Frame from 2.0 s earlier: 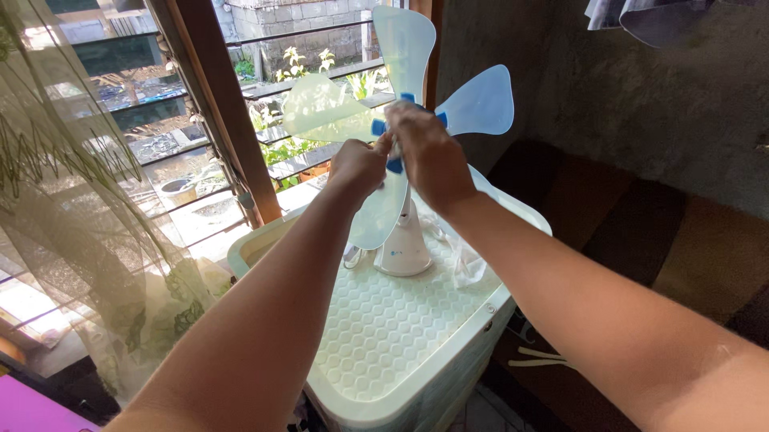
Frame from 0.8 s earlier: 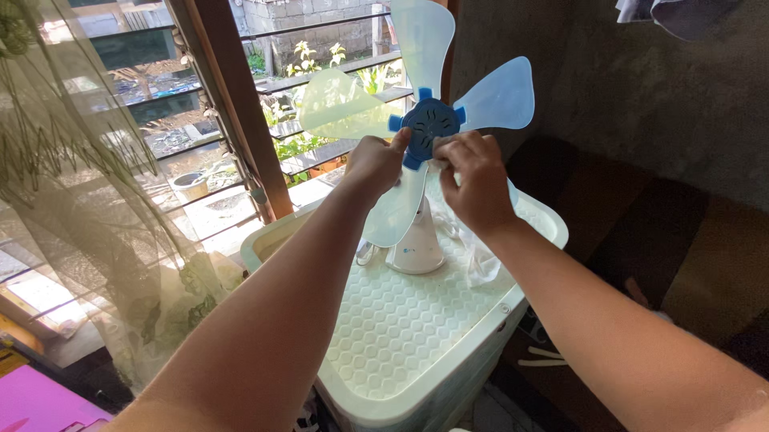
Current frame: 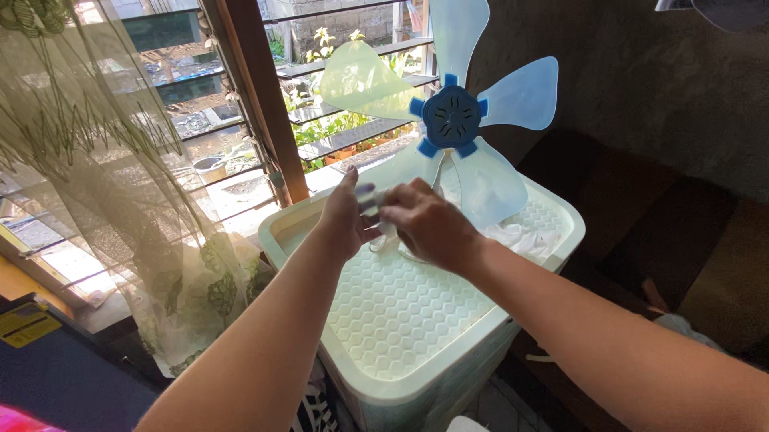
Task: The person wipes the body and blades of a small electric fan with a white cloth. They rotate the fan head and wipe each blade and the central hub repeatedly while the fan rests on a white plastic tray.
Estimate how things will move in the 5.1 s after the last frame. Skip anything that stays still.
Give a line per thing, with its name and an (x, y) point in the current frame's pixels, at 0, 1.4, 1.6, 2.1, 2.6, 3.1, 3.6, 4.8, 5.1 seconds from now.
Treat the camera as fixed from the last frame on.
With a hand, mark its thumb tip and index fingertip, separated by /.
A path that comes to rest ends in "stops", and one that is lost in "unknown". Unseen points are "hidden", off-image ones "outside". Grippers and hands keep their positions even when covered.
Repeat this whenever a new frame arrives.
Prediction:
white wiping cloth: (384, 221) (455, 175) (462, 174) (399, 194) (419, 192) (416, 248) (427, 224) (355, 164) (346, 155)
left hand: (352, 170)/(377, 186) (340, 170)/(362, 185) (368, 179)/(398, 202) (361, 155)/(386, 182) (389, 183)/(381, 178) (356, 161)/(365, 159) (389, 190)/(385, 177) (299, 158)/(372, 161) (295, 163)/(366, 157)
right hand: (398, 212)/(391, 210) (458, 171)/(458, 161) (472, 157)/(465, 145) (406, 186)/(415, 187) (443, 188)/(426, 171) (398, 211)/(398, 222) (424, 198)/(414, 188) (360, 189)/(340, 160) (370, 176)/(344, 152)

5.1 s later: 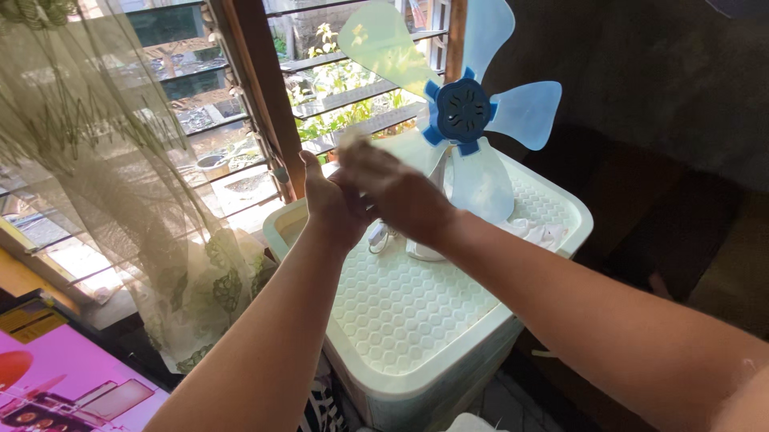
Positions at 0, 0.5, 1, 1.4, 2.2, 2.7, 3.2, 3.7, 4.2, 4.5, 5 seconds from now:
white wiping cloth: (352, 146) (413, 125) (365, 158) (357, 161) (438, 121) (452, 87) (431, 103) (372, 60) (348, 50) (332, 36) (347, 5)
left hand: (301, 155)/(372, 149) (301, 153)/(372, 147) (319, 169)/(330, 177) (315, 157)/(340, 157) (385, 106)/(373, 77) (429, 134)/(418, 103) (354, 46)/(351, 49) (345, 59)/(342, 43) (324, 46)/(342, 44) (323, 45)/(351, 50) (337, 16)/(350, 22)
right hand: (377, 167)/(350, 143) (424, 157)/(401, 142) (367, 175)/(356, 157) (364, 192)/(360, 186) (439, 136)/(444, 115) (469, 98)/(465, 73) (458, 111)/(438, 106) (365, 58)/(370, 65) (349, 50)/(353, 36) (348, 55)/(343, 41) (369, 27)/(375, 37)

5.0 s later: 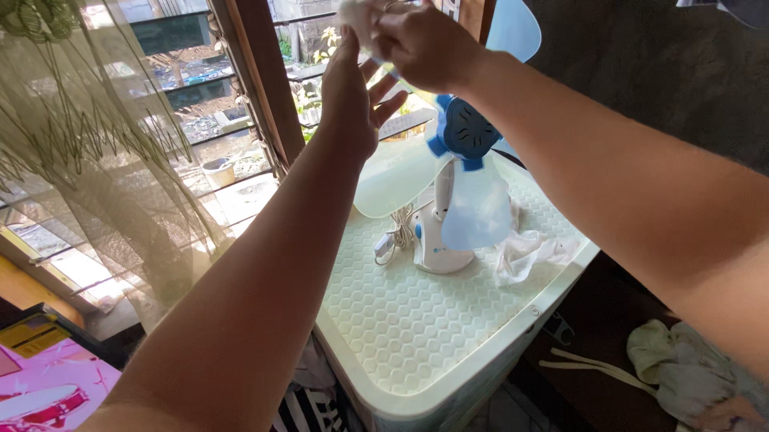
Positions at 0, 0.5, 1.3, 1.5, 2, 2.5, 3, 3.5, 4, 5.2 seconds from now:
white wiping cloth: (357, 22) (380, 15) (414, 25) (375, 23) (400, 133) (429, 56) (412, 46) (406, 58) (400, 70) (496, 68)
left hand: (347, 33)/(359, 38) (399, 47)/(390, 28) (380, 63)/(371, 42) (375, 55)/(373, 39) (345, 108)/(333, 105) (376, 92)/(369, 56) (387, 60)/(365, 44) (396, 47)/(371, 32) (365, 50)/(355, 44) (486, 107)/(412, 66)
right hand: (379, 44)/(385, 53) (402, 18)/(401, 19) (428, 21)/(428, 23) (390, 32)/(391, 33) (414, 133)/(403, 126) (444, 71)/(436, 64) (413, 71)/(412, 42) (387, 27)/(380, 24) (423, 94)/(409, 82) (480, 84)/(503, 40)

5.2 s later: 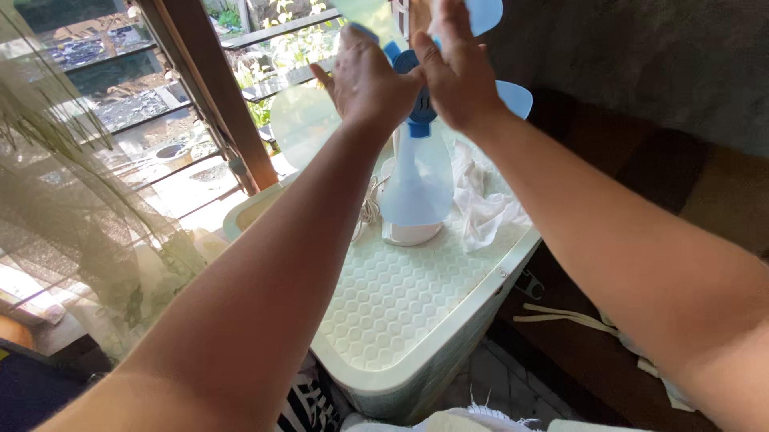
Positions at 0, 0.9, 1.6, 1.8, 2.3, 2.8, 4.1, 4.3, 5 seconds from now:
small electric fan with blue blades: (418, 103) (420, 99) (424, 95) (412, 98) (410, 100) (407, 95) (395, 94) (397, 75) (406, 78)
white wiping cloth: (437, 19) (402, 38) (403, 61) (408, 56) (419, 75) (423, 60) (436, 110) (407, 115) (419, 85)
left hand: (431, 64)/(346, 21) (388, 50)/(380, 68) (387, 60)/(371, 75) (383, 59)/(369, 73) (381, 63)/(370, 73) (384, 60)/(371, 73) (379, 88)/(351, 46) (385, 131)/(368, 111) (311, 110)/(382, 107)
right hand: (420, 38)/outside (382, 109)/(409, 53) (412, 132)/(408, 80) (435, 81)/(422, 64) (428, 99)/(417, 79) (415, 105)/(425, 72) (421, 119)/(419, 123) (417, 92)/(415, 110) (405, 95)/(407, 99)

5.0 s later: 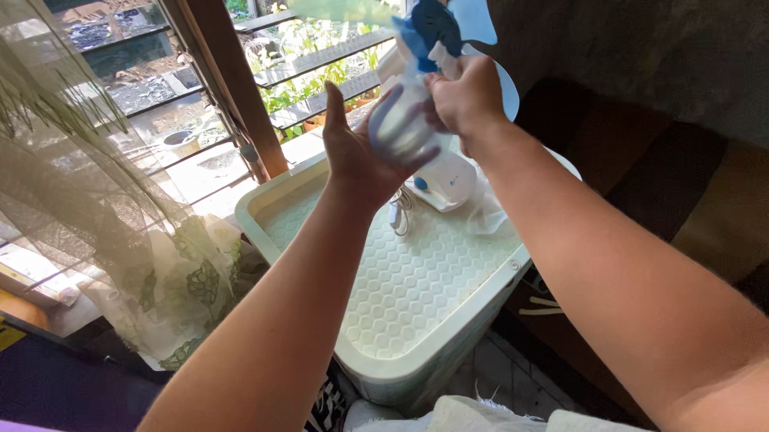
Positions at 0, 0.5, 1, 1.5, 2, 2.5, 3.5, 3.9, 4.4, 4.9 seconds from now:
small electric fan with blue blades: (428, 58) (364, 50) (370, 55) (421, 47) (440, 67) (437, 63) (430, 61) (431, 61) (431, 56) (433, 63)
white wiping cloth: (440, 65) (375, 84) (383, 80) (459, 82) (456, 119) (422, 108) (405, 104) (402, 83) (391, 72) (396, 144)
left hand: (331, 89)/(401, 88) (337, 104)/(380, 98) (350, 100)/(390, 95) (380, 85)/(387, 98) (357, 75)/(365, 83) (366, 139)/(381, 157) (346, 116)/(367, 143) (353, 115)/(353, 140) (354, 110)/(362, 129) (349, 105)/(369, 125)
right hand: (426, 75)/(427, 80) (371, 92)/(388, 41) (382, 84)/(404, 34) (456, 70)/(468, 58) (424, 98)/(423, 102) (411, 92)/(404, 95) (413, 124)/(399, 102) (409, 112)/(410, 99) (402, 90)/(400, 67) (400, 152)/(398, 147)

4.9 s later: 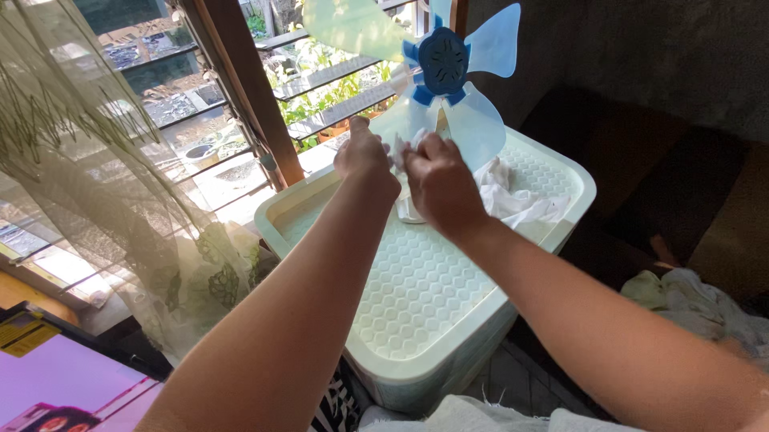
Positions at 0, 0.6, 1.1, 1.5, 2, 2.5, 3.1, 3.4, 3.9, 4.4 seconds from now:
white wiping cloth: (404, 151) (381, 158) (414, 115) (422, 121) (416, 130) (448, 100) (397, 152) (402, 106) (396, 84) (411, 103)
left hand: (359, 115)/(378, 134) (345, 126)/(370, 135) (338, 113)/(368, 132) (330, 100)/(351, 126) (409, 182)/(406, 169) (399, 152)/(406, 160) (341, 116)/(379, 138) (344, 112)/(380, 139) (359, 114)/(380, 138) (353, 117)/(382, 136)
right hand: (407, 159)/(406, 154) (380, 175)/(379, 174) (416, 136)/(417, 136) (430, 100)/(424, 115) (391, 118)/(414, 144) (440, 106)/(452, 91) (405, 159)/(400, 142) (402, 115)/(404, 111) (400, 95)/(405, 92) (412, 117)/(413, 108)

